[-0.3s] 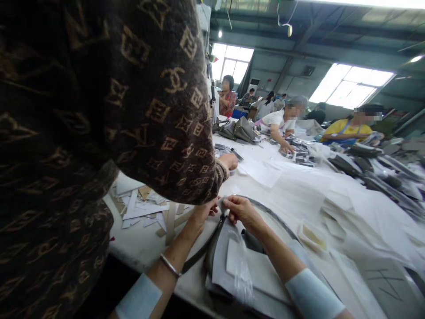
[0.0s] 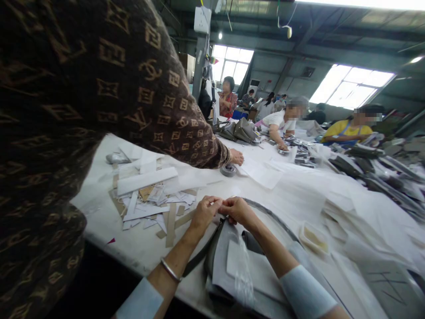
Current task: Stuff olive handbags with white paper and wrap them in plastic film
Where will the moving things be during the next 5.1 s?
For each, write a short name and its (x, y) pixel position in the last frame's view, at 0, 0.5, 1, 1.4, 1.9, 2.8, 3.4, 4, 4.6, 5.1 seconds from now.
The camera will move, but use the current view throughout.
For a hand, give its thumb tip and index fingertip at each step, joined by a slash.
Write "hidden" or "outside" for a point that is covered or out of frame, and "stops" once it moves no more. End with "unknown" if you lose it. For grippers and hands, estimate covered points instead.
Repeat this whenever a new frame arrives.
olive handbag wrapped in white paper and film: (246, 266) (245, 268) (244, 269) (244, 270) (242, 265) (245, 251) (253, 260) (242, 257) stops
coiled strap wrapped in film: hidden hidden hidden hidden hidden (220, 165) (253, 205) (240, 216) (242, 211) (242, 211)
left hand: (222, 201)/(223, 203) (220, 207)/(219, 194) (209, 191)/(210, 193) (214, 193)/(211, 197) (207, 192)/(203, 196) (229, 166)/(232, 157) (250, 206)/(256, 203) (250, 203)/(250, 197) (210, 193)/(213, 195) (142, 218)/(147, 219)
right hand: (218, 209)/(223, 212) (223, 206)/(224, 208) (220, 207)/(220, 210) (221, 212)/(218, 214) (224, 216)/(218, 216) (224, 214)/(215, 211) (212, 221)/(212, 223) (251, 189)/(246, 189) (245, 191)/(242, 191) (240, 196)/(237, 195)

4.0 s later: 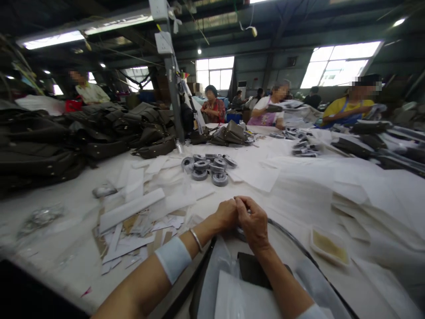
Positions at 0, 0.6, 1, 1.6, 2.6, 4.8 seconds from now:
olive handbag wrapped in white paper and film: (242, 288) (240, 290) (244, 291) (243, 289) (249, 291) (255, 285)
coiled strap wrapped in film: (240, 230) (243, 223) (243, 223) (243, 223) (243, 223) (242, 215)
left hand: (246, 215)/(243, 208) (197, 212)/(201, 213) (126, 255)/(134, 254) (131, 251)/(134, 253) (237, 202)/(237, 205) (249, 199)/(244, 206)
right hand: (239, 200)/(235, 200) (232, 204)/(232, 204) (228, 210)/(228, 209) (228, 212)/(227, 211) (247, 198)/(249, 198) (246, 207)/(239, 203)

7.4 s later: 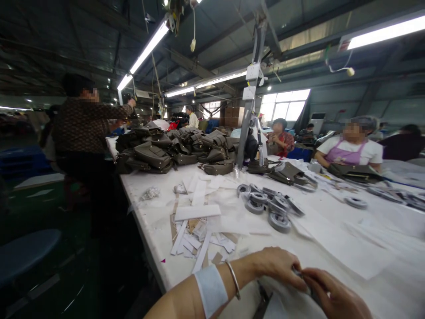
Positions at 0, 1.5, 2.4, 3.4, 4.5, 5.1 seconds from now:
olive handbag wrapped in white paper and film: (276, 307) outside outside outside outside outside
coiled strap wrapped in film: (300, 280) (308, 303) (306, 286) (304, 281) (324, 290) (332, 308)
left hand: (307, 296)/(303, 280) (312, 311)/(309, 295) (305, 294)/(306, 287) (311, 296)/(310, 288) (318, 305)/(323, 296) (325, 291)/(318, 300)
right hand: (306, 280)/(302, 277) (316, 302)/(314, 304) unknown

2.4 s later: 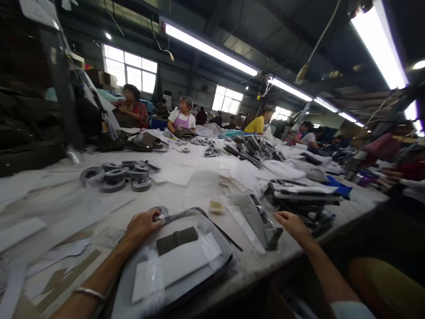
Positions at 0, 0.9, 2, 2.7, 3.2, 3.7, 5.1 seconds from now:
olive handbag wrapped in white paper and film: (176, 261) (173, 261) (172, 269) (172, 267) (175, 271) (173, 269) (176, 232)
coiled strap wrapped in film: (160, 215) (157, 214) (163, 209) (168, 214) (159, 216) (159, 215) (151, 211)
left hand: (159, 221)/(161, 216) (161, 218)/(161, 215) (161, 220)/(164, 212) (163, 209)/(163, 217) (155, 203)/(159, 212) (144, 216)/(143, 209) (130, 224)/(132, 221)

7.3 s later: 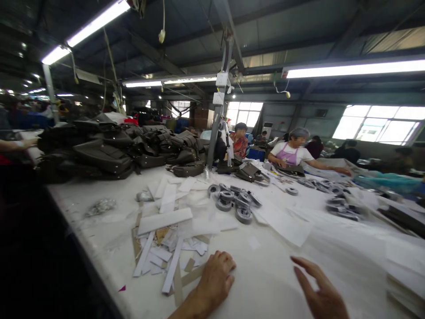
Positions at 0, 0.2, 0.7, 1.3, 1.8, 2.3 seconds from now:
left hand: (231, 279)/(236, 272) (234, 279)/(238, 266) (225, 251)/(227, 236) (230, 267)/(229, 247) (211, 268)/(214, 258) (173, 222)/(176, 216)
right hand: (299, 268)/(295, 258) (245, 261)/(245, 247) (245, 261)/(246, 248) (246, 261)/(248, 248) stops

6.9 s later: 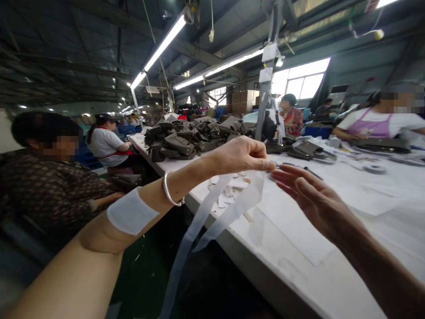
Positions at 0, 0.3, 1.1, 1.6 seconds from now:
long translucent white paper strip: (246, 188) (269, 205) (360, 273) outside
left hand: (280, 170)/(261, 168) (304, 197)/(287, 195) (367, 262)/(353, 259) (374, 229)/(349, 221)
right hand: (295, 179)/(281, 172) (285, 200)/(284, 207) (371, 275)/(335, 249) unknown

